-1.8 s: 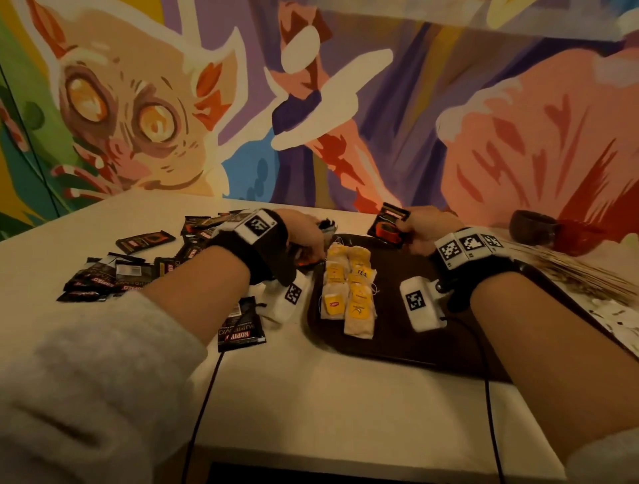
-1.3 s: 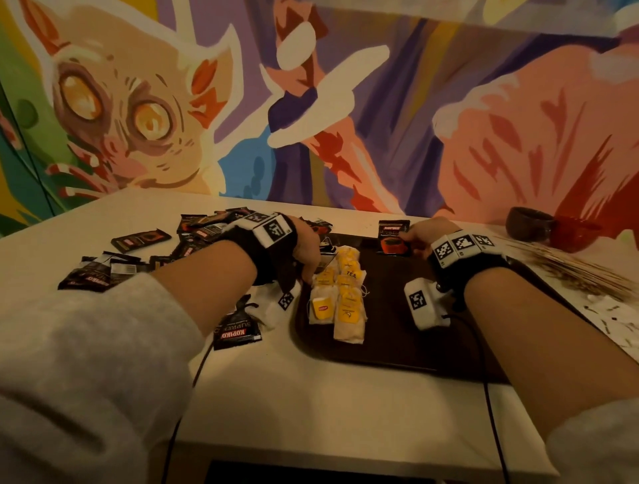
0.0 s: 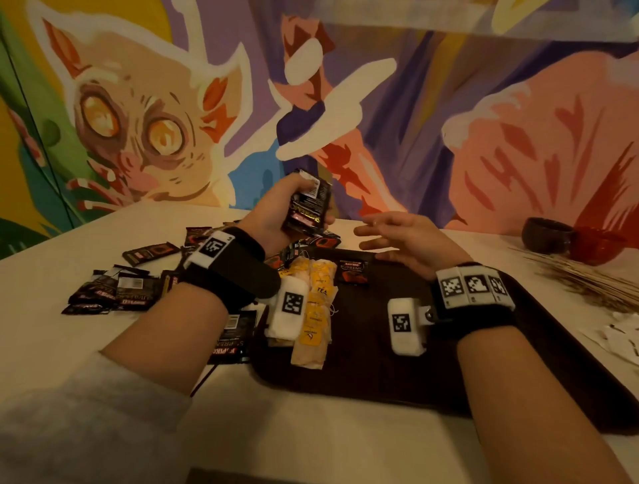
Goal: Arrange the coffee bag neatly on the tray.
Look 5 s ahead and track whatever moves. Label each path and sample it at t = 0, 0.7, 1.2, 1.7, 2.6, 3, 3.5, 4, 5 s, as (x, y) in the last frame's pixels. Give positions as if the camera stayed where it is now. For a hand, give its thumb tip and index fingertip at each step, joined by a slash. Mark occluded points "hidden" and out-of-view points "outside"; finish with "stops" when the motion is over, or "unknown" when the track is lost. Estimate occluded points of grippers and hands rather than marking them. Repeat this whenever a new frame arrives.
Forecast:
black and red coffee sachet: (310, 204) (370, 221) (385, 263) (386, 264) (383, 266) (384, 265) (382, 262) (382, 261) (382, 288)
small stack of black coffee sachets: (308, 210) (281, 237) (240, 251) (223, 258) (279, 255) (276, 235) (304, 240) (303, 260) (292, 222)
tea bag with yellow tag: hidden hidden hidden (268, 278) (267, 278) (268, 267) (295, 273) (292, 292) (291, 257)
left hand: (313, 185)/(328, 192) (293, 208)/(299, 221) (257, 228)/(259, 239) (240, 269)/(238, 272) (269, 282)/(277, 267) (268, 261)/(273, 254) (299, 265)/(303, 258) (294, 289)/(305, 271) (292, 248)/(291, 238)
right hand: (371, 222)/(359, 220) (386, 223)/(381, 218) (394, 268)/(392, 245) (392, 268)/(393, 249) (391, 266)/(391, 250) (393, 267)/(392, 250) (393, 266)/(379, 253) (392, 265)/(383, 253) (344, 242)/(338, 236)

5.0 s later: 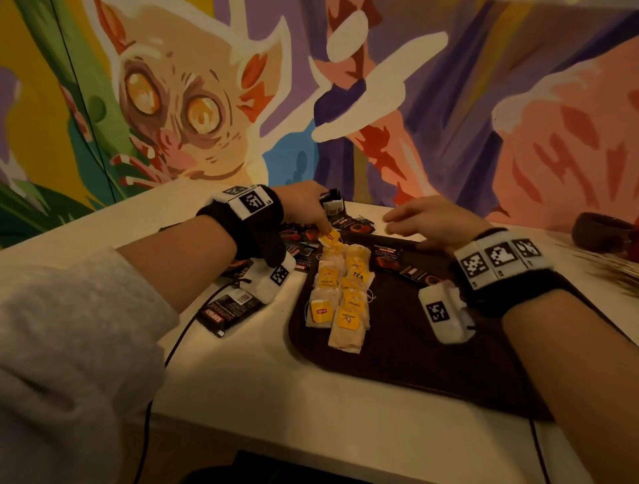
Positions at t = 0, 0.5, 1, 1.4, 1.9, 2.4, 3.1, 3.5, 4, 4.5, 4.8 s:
black and red coffee sachet: (421, 276) (421, 276) (421, 276) (421, 276) (421, 276) (421, 276) (421, 276) (425, 285) (429, 272) (417, 264) (417, 265)
small stack of black coffee sachets: (332, 204) (313, 196) (307, 194) (310, 196) (338, 234) (325, 210) (329, 211) (329, 207) (324, 212) (331, 220) (335, 221)
tea bag with yellow tag: (329, 239) (319, 230) (313, 229) (317, 230) (327, 270) (326, 248) (331, 249) (332, 249) hidden hidden hidden
left hand: (331, 230)/(330, 220) (313, 228)/(311, 213) (308, 227)/(308, 211) (309, 229)/(309, 214) (333, 261)/(326, 243) (327, 236)/(323, 237) (330, 225)/(333, 230) (342, 204)/(348, 202) (336, 202)/(347, 203) (341, 182)/(360, 207) (341, 187)/(362, 207)
right hand: (386, 227)/(379, 220) (340, 272)/(328, 263) (334, 274)/(326, 264) (338, 272)/(336, 267) (343, 277)/(339, 271) (327, 268)/(327, 263) (414, 248)/(423, 249) (420, 278)/(440, 275) (440, 258)/(431, 256) (431, 257)/(416, 259) (426, 244)/(414, 245)

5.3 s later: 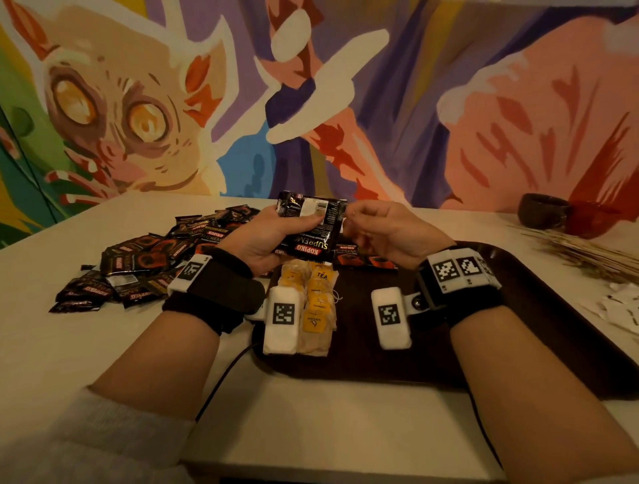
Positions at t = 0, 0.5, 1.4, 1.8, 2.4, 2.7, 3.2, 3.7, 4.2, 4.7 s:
black and red coffee sachet: (318, 228) (337, 203) (354, 249) (349, 254) (346, 258) stops
black and red coffee sachet: hidden hidden hidden hidden (301, 232) (328, 235) (344, 221) (340, 213) (388, 245) (378, 255)
small stack of black coffee sachets: (303, 222) (293, 221) (290, 229) (292, 231) (300, 225) (311, 222) (316, 228) (301, 217) (297, 222) (300, 224)
left hand: (323, 216)/(332, 209) (313, 190)/(319, 200) (307, 215)/(309, 219) (307, 216)/(311, 220) (312, 204)/(319, 212) (336, 227)/(341, 217) (336, 215)/(352, 224) (336, 219)/(335, 212) (313, 193)/(322, 203) (316, 191)/(325, 206)
right hand: (345, 216)/(342, 217) (348, 217)/(344, 207) (374, 249)/(370, 239) (367, 260)/(366, 252) (369, 224)/(364, 221) (361, 214)/(354, 206) (361, 219)/(358, 195) (349, 221)/(344, 215) (399, 249)/(392, 248) (394, 257)/(390, 253)

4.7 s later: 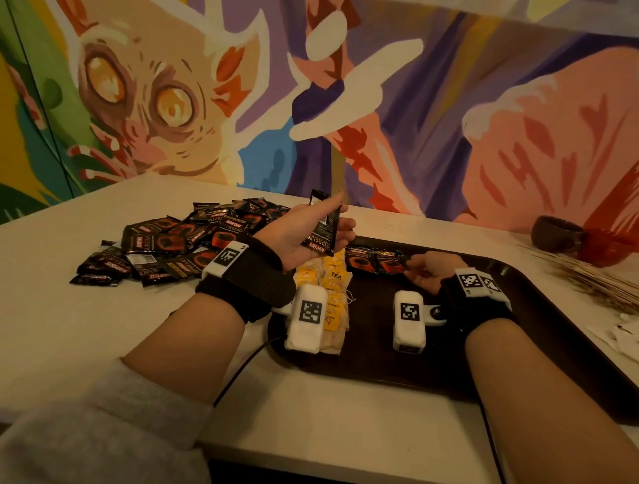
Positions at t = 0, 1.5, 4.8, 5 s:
left hand: (342, 192)/(349, 207) (349, 204)/(347, 195) (212, 270)/(204, 245) (223, 279)/(218, 250)
right hand: (407, 265)/(403, 260) (382, 218)/(380, 208) (237, 253)/(252, 242) (254, 257)/(260, 241)

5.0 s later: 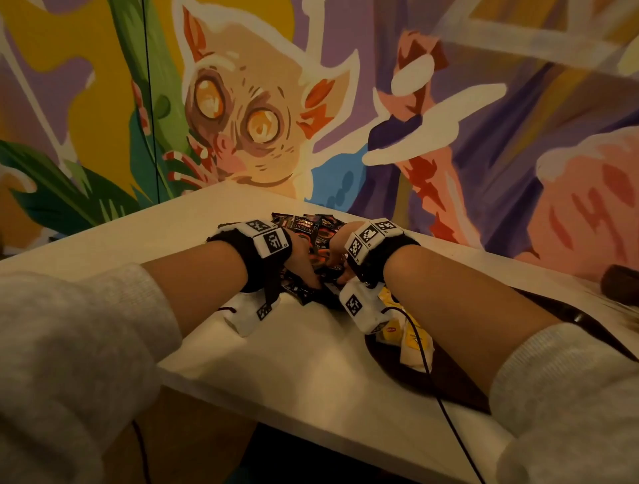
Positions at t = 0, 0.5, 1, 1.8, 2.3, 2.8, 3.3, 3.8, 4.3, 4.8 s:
bunch of black coffee sachets: hidden hidden hidden hidden hidden (334, 270) (381, 198) (474, 235) (478, 235) (478, 231)
left hand: (316, 287)/(306, 260) (311, 285)/(310, 266) (324, 296)/(331, 262) (315, 298)/(326, 249) (318, 296)/(318, 268) (319, 294)/(324, 257) (382, 213)/(374, 207) (413, 221)/(415, 219) (466, 217)/(490, 229) (447, 249)/(463, 237)
right hand: (339, 271)/(341, 256) (332, 308)/(332, 272) (348, 275)/(344, 262) unknown

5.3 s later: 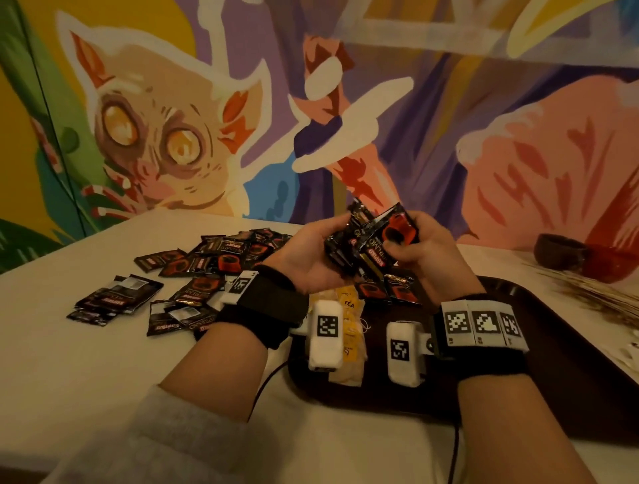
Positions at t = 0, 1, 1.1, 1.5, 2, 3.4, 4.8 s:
bunch of black coffee sachets: (365, 240) (367, 243) (359, 238) (349, 245) (349, 245) (346, 249) (340, 253)
black and red coffee sachet: hidden hidden (378, 233) (377, 236) (395, 261) (406, 288) (409, 293)
left hand: (357, 219)/(384, 229) (372, 234)/(386, 234) (370, 241)/(381, 240) (371, 237)/(381, 240) (365, 239)/(377, 243) (360, 221)/(368, 246) (356, 225)/(364, 240)
right hand: (380, 247)/(383, 216) (347, 278)/(365, 206) (361, 246)/(379, 200) (389, 252)/(394, 243) (400, 249)/(405, 223) (421, 288)/(424, 292) (402, 249)/(400, 240)

